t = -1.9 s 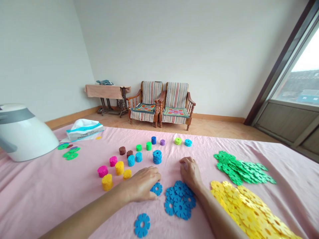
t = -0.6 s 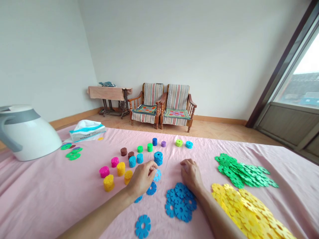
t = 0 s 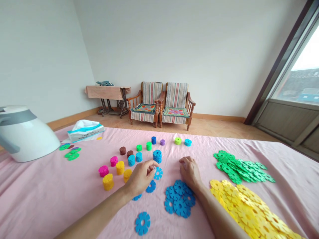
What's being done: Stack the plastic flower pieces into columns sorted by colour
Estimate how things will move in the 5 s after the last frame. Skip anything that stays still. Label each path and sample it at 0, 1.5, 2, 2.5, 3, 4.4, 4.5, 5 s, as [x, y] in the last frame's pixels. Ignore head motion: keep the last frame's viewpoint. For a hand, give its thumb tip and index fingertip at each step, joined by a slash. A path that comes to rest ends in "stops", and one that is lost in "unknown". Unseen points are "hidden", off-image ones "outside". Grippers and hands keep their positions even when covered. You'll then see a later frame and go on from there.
blue plastic flower piece: [158, 173] [151, 181] [145, 180] [145, 180] [145, 180] hidden hidden hidden
blue plastic flower piece: hidden hidden hidden [178, 189] [155, 177] [148, 177] [148, 177] hidden
blue plastic flower piece: hidden [150, 203] [150, 203] [150, 203] [150, 203] [151, 206] [152, 206] [149, 177]
left hand: [155, 168]/[159, 165] [148, 212]/[154, 204] [142, 198]/[151, 195] [142, 197]/[152, 193] [140, 197]/[147, 194] [137, 196]/[145, 197] stops
right hand: [184, 165]/[179, 163] [158, 185]/[155, 179] [169, 177]/[165, 175] [184, 195]/[177, 185] [158, 183]/[157, 174] [160, 218]/[154, 202] [160, 217]/[155, 202] [152, 180]/[153, 172]

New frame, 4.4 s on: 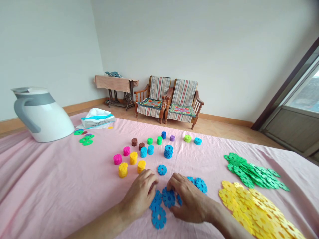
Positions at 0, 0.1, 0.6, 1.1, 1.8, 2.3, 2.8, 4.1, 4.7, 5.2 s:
blue plastic flower piece: [168, 197] [169, 197] [163, 169] [162, 169] [162, 169] [162, 169] [162, 169] hidden hidden hidden
blue plastic flower piece: [169, 200] [169, 200] [169, 200] [169, 200] [168, 196] [164, 185] [167, 178] [162, 169] stops
left hand: [152, 186]/[159, 187] [152, 186]/[159, 187] [152, 186]/[159, 187] [152, 186]/[159, 187] [161, 191]/[163, 193] [160, 185]/[160, 189] [159, 179]/[158, 186] [150, 189]/[159, 184] [151, 190]/[160, 180] [152, 189]/[161, 181]
right hand: [176, 209]/[169, 194] [175, 208]/[169, 194] [165, 173]/[166, 165] [164, 171]/[165, 166] [175, 205]/[169, 192] [169, 193]/[162, 179] [169, 185]/[167, 173] [164, 175]/[163, 166] [176, 176]/[168, 178] [174, 177]/[167, 176]

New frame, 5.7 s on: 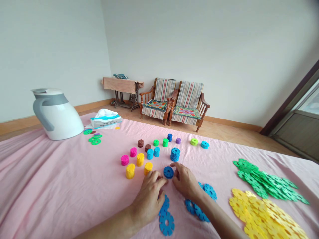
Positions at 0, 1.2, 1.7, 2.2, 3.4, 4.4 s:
blue plastic flower piece: [164, 203] [164, 203] [164, 201] [165, 197] [172, 170] [171, 171]
left hand: [160, 192]/[171, 185] [165, 206]/[167, 192] [157, 210]/[163, 200] [162, 206]/[166, 194] [170, 174]/[172, 169] [169, 176]/[173, 169]
right hand: [178, 177]/[170, 167] [196, 172]/[193, 164] [206, 169]/[203, 164] [205, 170]/[202, 165] stops

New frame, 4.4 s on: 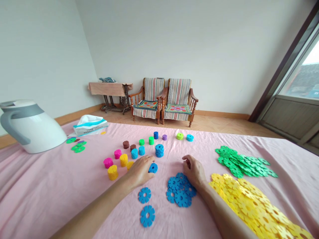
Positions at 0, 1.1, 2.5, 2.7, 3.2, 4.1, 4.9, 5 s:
blue plastic flower piece: [145, 195] [149, 196] [151, 167] [152, 167] [151, 168] [150, 168] hidden hidden
blue plastic flower piece: [148, 216] [148, 216] [148, 216] [148, 216] [148, 216] [148, 216] [152, 171] [153, 167]
left hand: [151, 173]/[156, 165] [146, 204]/[150, 192] [141, 198]/[139, 201] [141, 199]/[140, 202] [140, 198]/[139, 202] [145, 188]/[142, 198] [146, 176]/[144, 185] [146, 177]/[144, 185]
right hand: [186, 163]/[183, 160] [173, 170]/[168, 169] [151, 170]/[152, 163] [151, 171]/[152, 163] [152, 169]/[153, 164] [156, 214]/[150, 208] [151, 179]/[150, 168] [152, 172]/[152, 162]

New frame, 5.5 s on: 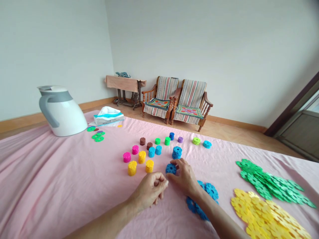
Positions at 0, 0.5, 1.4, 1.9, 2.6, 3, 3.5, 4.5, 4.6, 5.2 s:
blue plastic flower piece: hidden hidden [195, 191] [181, 172] [171, 168] stops
blue plastic flower piece: hidden hidden hidden hidden hidden hidden [197, 191] [185, 174] [183, 173] [178, 172]
left hand: [170, 181]/[164, 188] [170, 183]/[165, 188] [171, 185]/[166, 188] [169, 185]/[166, 188] [168, 187]/[166, 189] [169, 186]/[166, 189] [169, 186]/[167, 189] [166, 188]/[167, 180] [165, 189]/[167, 174] [166, 191]/[168, 165]
right hand: [170, 173]/[170, 164] [176, 178]/[174, 168] [202, 201]/[190, 187] [182, 178]/[180, 171] [170, 171]/[171, 165] [199, 186]/[192, 179] [200, 198]/[191, 189] [185, 168]/[186, 171] [184, 167]/[183, 168] [180, 167]/[176, 163]

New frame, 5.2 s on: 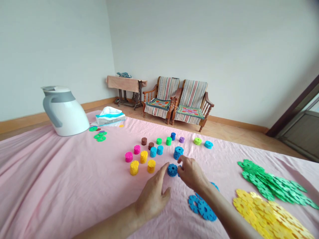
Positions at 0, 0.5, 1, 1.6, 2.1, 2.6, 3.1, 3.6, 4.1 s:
blue plastic flower piece: [179, 172] [177, 178] [175, 185] [176, 167] [172, 168] stops
left hand: [168, 190]/[170, 165] [176, 182]/[174, 187] [176, 184]/[173, 193] [178, 198]/[173, 201] [176, 201]/[173, 203] [172, 197]/[174, 202] [127, 168]/[137, 161] [133, 171]/[148, 167] [133, 171]/[144, 169]
right hand: [182, 167]/[178, 163] [179, 174]/[176, 171] [177, 195]/[172, 179] [177, 171]/[177, 163] [176, 171]/[176, 163] [206, 174]/[204, 173] [210, 174]/[208, 172] stops

